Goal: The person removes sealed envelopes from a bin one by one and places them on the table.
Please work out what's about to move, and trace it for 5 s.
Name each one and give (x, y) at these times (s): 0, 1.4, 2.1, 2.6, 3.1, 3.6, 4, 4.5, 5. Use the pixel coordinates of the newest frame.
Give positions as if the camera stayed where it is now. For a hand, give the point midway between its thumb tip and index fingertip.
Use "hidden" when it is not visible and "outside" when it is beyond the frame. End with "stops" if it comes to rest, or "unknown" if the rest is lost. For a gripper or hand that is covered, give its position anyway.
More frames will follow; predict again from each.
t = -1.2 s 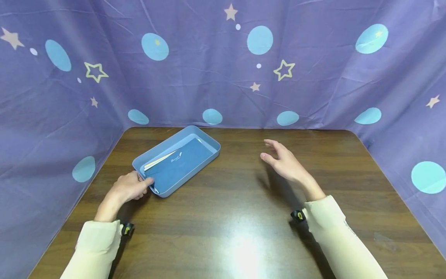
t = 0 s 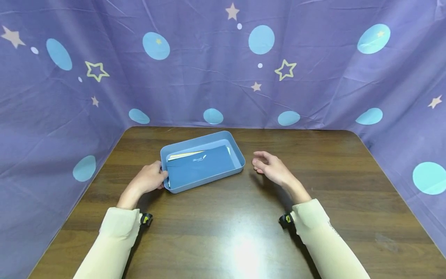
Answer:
blue plastic bin: (203, 161) (242, 172) (250, 177) stops
blue envelope: (201, 167) (238, 178) (245, 182) stops
left hand: (160, 173) (199, 174) (204, 178) stops
right hand: (248, 158) (277, 173) (285, 181) (283, 167) (270, 170) (268, 172) (268, 174) (270, 170) (270, 169)

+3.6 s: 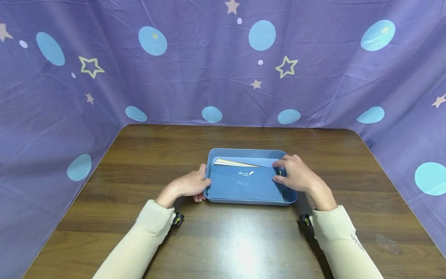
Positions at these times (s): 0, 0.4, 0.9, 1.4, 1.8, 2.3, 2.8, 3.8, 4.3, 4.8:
blue envelope: (245, 183) (245, 184) (246, 181) (246, 182) (248, 179) (254, 175) (266, 168) (327, 141) (326, 147) (325, 147)
right hand: (268, 172) (268, 174) (270, 170) (270, 169) (272, 167) (277, 162) (290, 154) (348, 129) (347, 136) (344, 140)

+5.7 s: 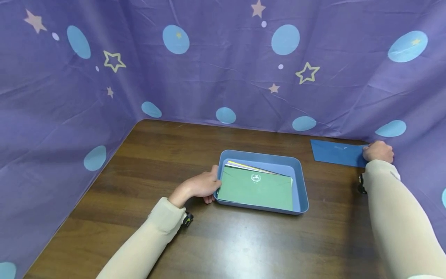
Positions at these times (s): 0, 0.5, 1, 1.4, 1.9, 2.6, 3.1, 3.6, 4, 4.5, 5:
right hand: (366, 148) (365, 149) (367, 148) (366, 140) (350, 122) (293, 153) (278, 171) (276, 180) (276, 181) (277, 177) (282, 174)

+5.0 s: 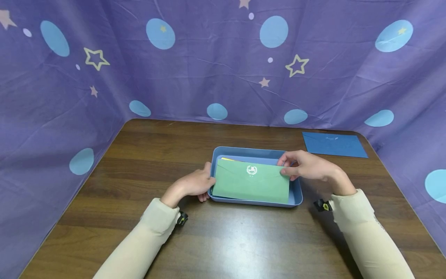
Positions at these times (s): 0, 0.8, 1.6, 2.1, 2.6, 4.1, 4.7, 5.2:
green envelope: (252, 181) (253, 182) (262, 170) (280, 160) (308, 149) (337, 165) (344, 173) (344, 171)
right hand: (275, 170) (277, 170) (285, 158) (305, 148) (335, 141) (359, 154) (359, 162) unknown

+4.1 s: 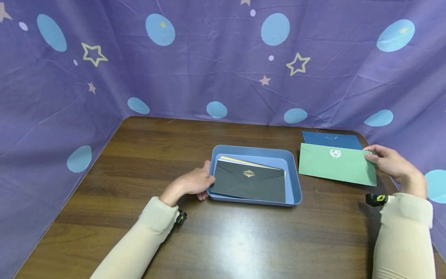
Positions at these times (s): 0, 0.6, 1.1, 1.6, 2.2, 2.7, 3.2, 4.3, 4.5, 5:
green envelope: (337, 164) (344, 173) (343, 170) (342, 168) stops

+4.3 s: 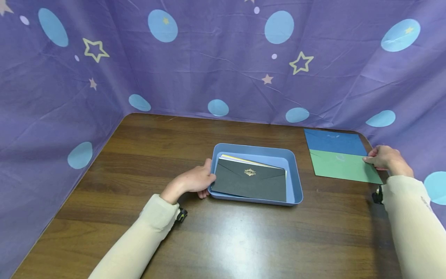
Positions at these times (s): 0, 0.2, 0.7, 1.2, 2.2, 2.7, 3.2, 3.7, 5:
right hand: (363, 158) (361, 150) (320, 140) (290, 149) (271, 168) (269, 171) (269, 170) (269, 170) (277, 168)

